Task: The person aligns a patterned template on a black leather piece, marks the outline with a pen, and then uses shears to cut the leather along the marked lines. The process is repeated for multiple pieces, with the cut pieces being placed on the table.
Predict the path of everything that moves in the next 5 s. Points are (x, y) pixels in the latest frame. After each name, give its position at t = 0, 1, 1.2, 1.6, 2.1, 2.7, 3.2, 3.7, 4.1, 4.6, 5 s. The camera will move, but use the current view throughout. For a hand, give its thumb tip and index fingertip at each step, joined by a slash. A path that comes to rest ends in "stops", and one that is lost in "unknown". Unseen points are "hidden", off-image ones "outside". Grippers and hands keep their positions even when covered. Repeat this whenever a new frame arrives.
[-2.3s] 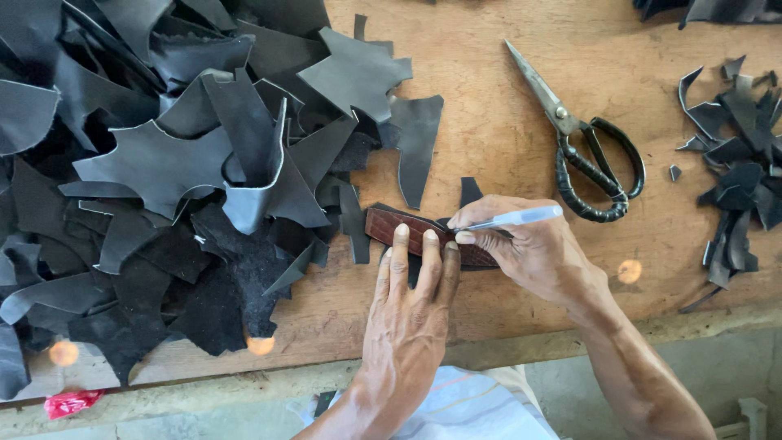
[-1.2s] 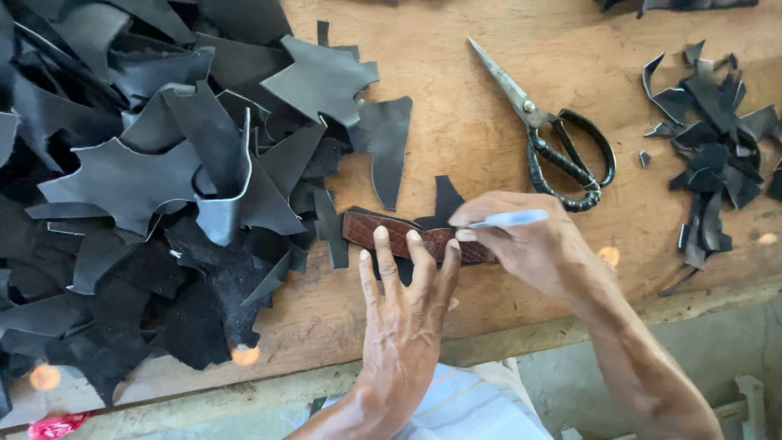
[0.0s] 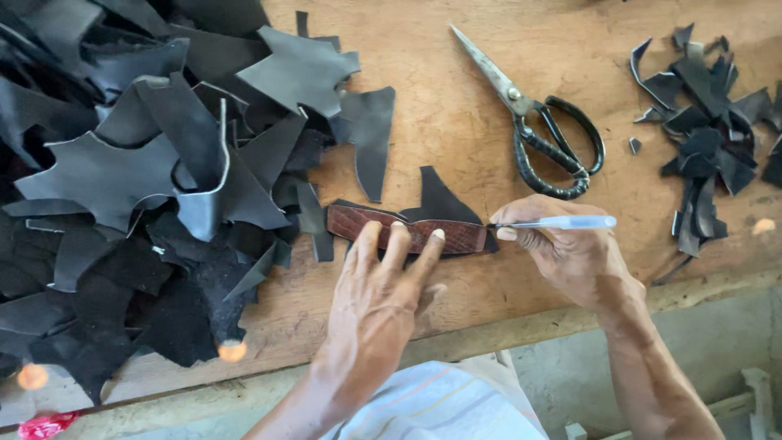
white and blue pen: (556, 222) (567, 241) (563, 259) (550, 268) (562, 277) (521, 285) (465, 281) (412, 293) (396, 295) (410, 296) (501, 255)
brown patterned template: (407, 231) (430, 241) (432, 243) (432, 244) (431, 247) (435, 248) (397, 253) (445, 240) (444, 241) (443, 239) (410, 252)
black leather piece: (442, 208) (453, 215) (447, 216) (440, 217) (436, 219) (439, 221) (439, 222) (440, 224) (439, 224) (438, 223) (422, 231)
left hand: (440, 286)/(438, 231) (391, 264)/(442, 240) (406, 242)/(436, 236) (402, 246)/(425, 239) (399, 247)/(420, 241) (401, 239)/(432, 237) (407, 243)/(421, 243) (407, 236)/(424, 236) (401, 233)/(420, 234) (396, 232)/(422, 234) (376, 278)/(418, 252)
right hand: (505, 234)/(508, 222) (503, 259)/(509, 247) (498, 268)/(504, 257) (488, 275)/(493, 261) (501, 274)/(500, 267) (449, 279)/(450, 271) (403, 279)/(403, 263) (358, 269)/(348, 257) (343, 265)/(332, 253) (360, 277)/(346, 264) (472, 262)/(464, 248)

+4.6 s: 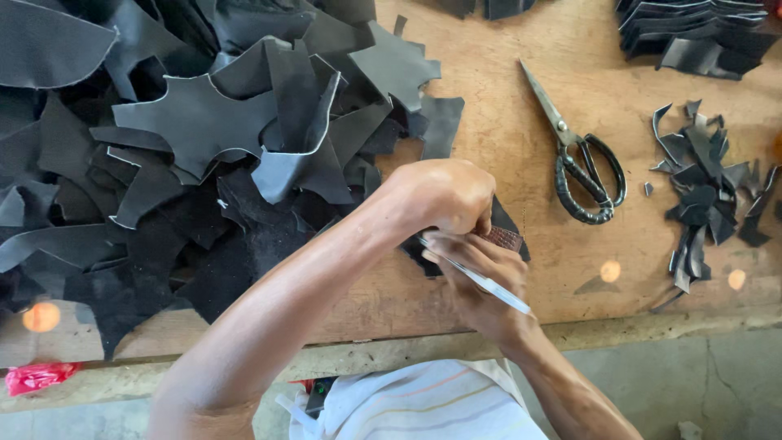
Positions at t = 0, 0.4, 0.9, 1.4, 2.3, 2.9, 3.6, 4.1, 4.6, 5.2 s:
white and blue pen: (481, 280) (563, 258) (479, 230) (684, 174) (633, 90) stops
brown patterned template: (501, 238) (476, 246) (465, 245) (616, 191) (606, 108) stops
black-handled shears: (571, 142) (571, 142) (571, 142) (571, 142) (564, 141) (566, 164) (551, 211) (455, 203) (462, 184) (557, 194)
black leather piece: (505, 221) (500, 224) (497, 216) (497, 216) (497, 216) (497, 216) (497, 216) (497, 216) (497, 216) (513, 254)
left hand: (463, 225)/(482, 231) (444, 262)/(485, 244) (445, 262)/(460, 187) (441, 248)/(447, 177) (436, 303)/(435, 292) (436, 318)/(437, 311) (428, 314)/(433, 302) (439, 327)/(440, 316) (469, 325)/(466, 314) (500, 314)/(487, 266)
right hand: (436, 257)/(431, 241) (535, 259)/(533, 245) (486, 273)/(501, 235) (637, 226)/(666, 203) (583, 206)/(609, 169) (579, 225)/(593, 199) (541, 248)/(563, 233) (475, 244)/(502, 221) (480, 227)/(506, 204) (542, 255)/(552, 237)

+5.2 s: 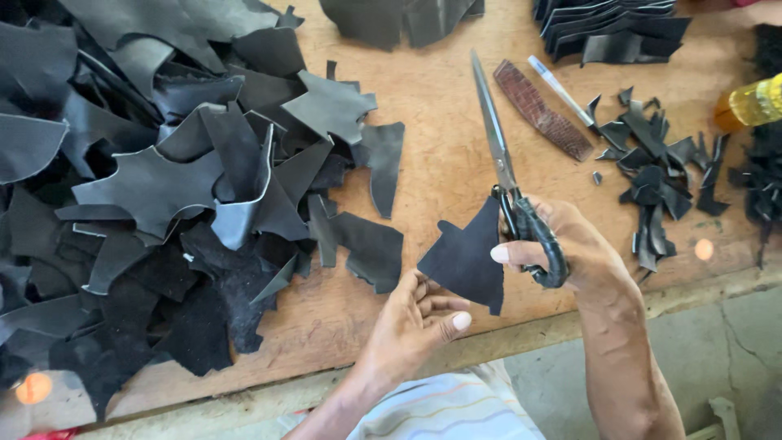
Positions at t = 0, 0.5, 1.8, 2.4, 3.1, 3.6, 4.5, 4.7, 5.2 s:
black-handled shears: (511, 196) (520, 257) (502, 308) (500, 309) (496, 312) (494, 311) stops
black leather piece: (468, 260) (444, 210) (454, 207) (454, 208) (450, 209) stops
left hand: (469, 319)/(455, 273) (439, 226)/(446, 228) (445, 224)/(448, 207) (445, 224)/(447, 206) (443, 225)/(447, 208) (444, 227)/(445, 203) (444, 229)/(444, 204) (445, 228)/(445, 206) (442, 230)/(444, 212)
right hand: (498, 256)/(507, 238) (518, 299)/(514, 289) (488, 344)/(492, 340) (487, 350)/(492, 343) (484, 348)/(487, 347) (478, 351)/(486, 344) (472, 345)/(487, 345) (475, 346)/(489, 347) (479, 348)/(489, 347)

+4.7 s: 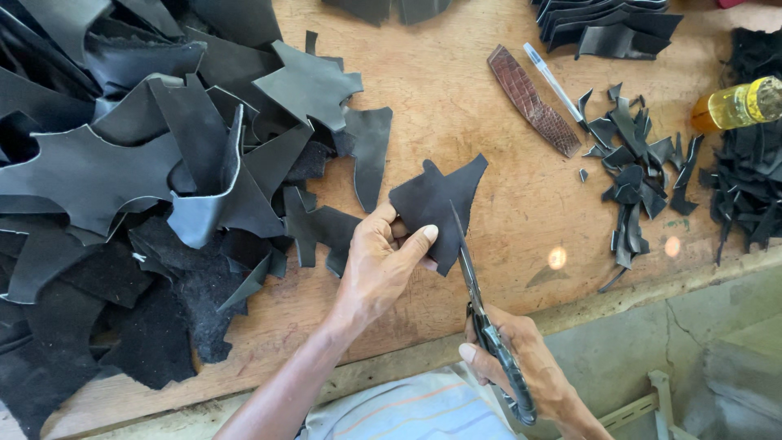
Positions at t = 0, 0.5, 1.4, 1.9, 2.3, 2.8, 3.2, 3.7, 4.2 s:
black-handled shears: (479, 315) (475, 315) (475, 309) (473, 311) (474, 309) (476, 307) (474, 307) (472, 304) (473, 299)
black leather piece: (436, 209) (434, 210) (439, 218) (435, 221) (437, 219) (441, 229) (438, 231) (440, 252) (441, 255)
left hand: (435, 228)/(434, 204) (432, 230)/(433, 210) (439, 231)/(440, 204) (435, 232)/(438, 212) (434, 228)/(437, 207) (441, 235)/(447, 220) (437, 238)/(443, 224) (439, 228)/(447, 222) (439, 227)/(451, 226)

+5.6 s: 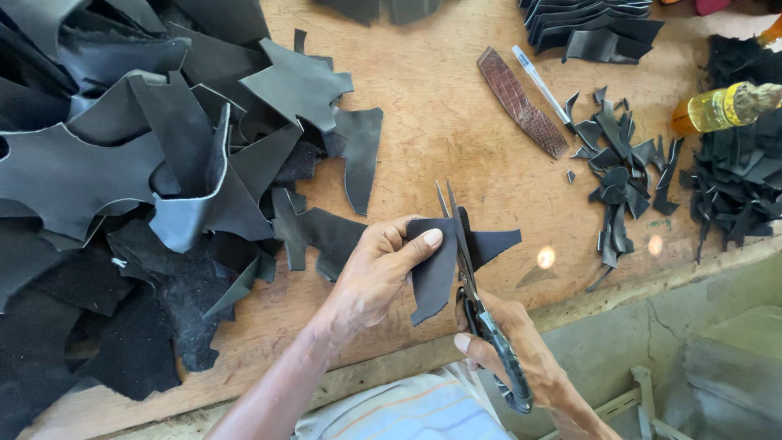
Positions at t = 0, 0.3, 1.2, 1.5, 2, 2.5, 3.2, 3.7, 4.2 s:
black leather piece: (433, 268) (431, 268) (430, 272) (429, 271) (430, 274) (434, 281) (438, 288) (455, 294) (451, 298)
left hand: (436, 233)/(449, 241) (435, 235)/(446, 243) (437, 239)/(449, 247) (434, 237)/(448, 244) (437, 240)/(451, 246) (435, 232)/(436, 237) (437, 238)/(434, 243) (436, 245)/(430, 248) (433, 252)/(427, 254)
right hand: (463, 339)/(470, 334) (463, 340)/(473, 340) (463, 337)/(472, 323) (461, 333)/(468, 321) (461, 335)/(468, 319) (460, 335)/(467, 318) (461, 338)/(467, 318) (457, 345)/(440, 289) (450, 344)/(450, 326)

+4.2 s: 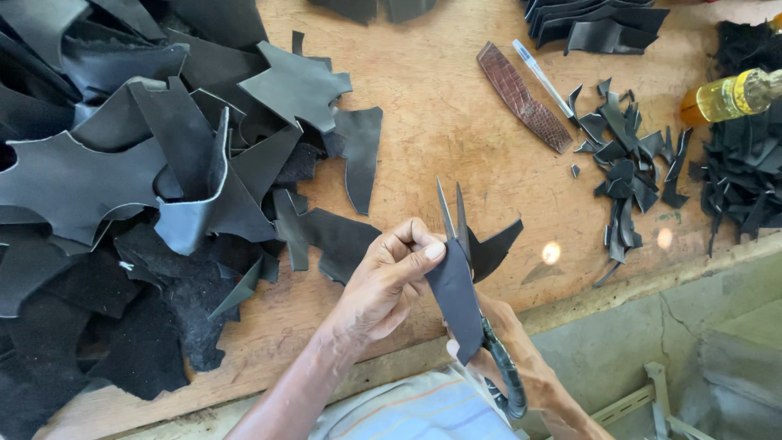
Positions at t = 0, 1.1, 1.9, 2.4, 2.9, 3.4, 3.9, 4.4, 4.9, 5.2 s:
black-handled shears: (478, 299) (511, 188) stops
black leather piece: (455, 296) (447, 293) (414, 257) (414, 253) (416, 252) stops
small black leather offcut: (491, 251) (445, 198) stops
left hand: (435, 249)/(430, 252) (430, 304)/(421, 270) (352, 291)/(364, 252) (347, 295)/(366, 253) (344, 298)/(381, 252) (335, 298)/(381, 252) (338, 297)/(381, 253) (324, 301)/(378, 256) stops
right hand: (454, 342)/(455, 323) (456, 270)/(458, 252) (404, 282)/(406, 219) (404, 279)/(406, 214) (403, 279)/(404, 214) (404, 279)/(406, 212) (405, 278)/(406, 213) (478, 248)/(490, 201) (632, 232)/(628, 221) (552, 252)/(563, 231)

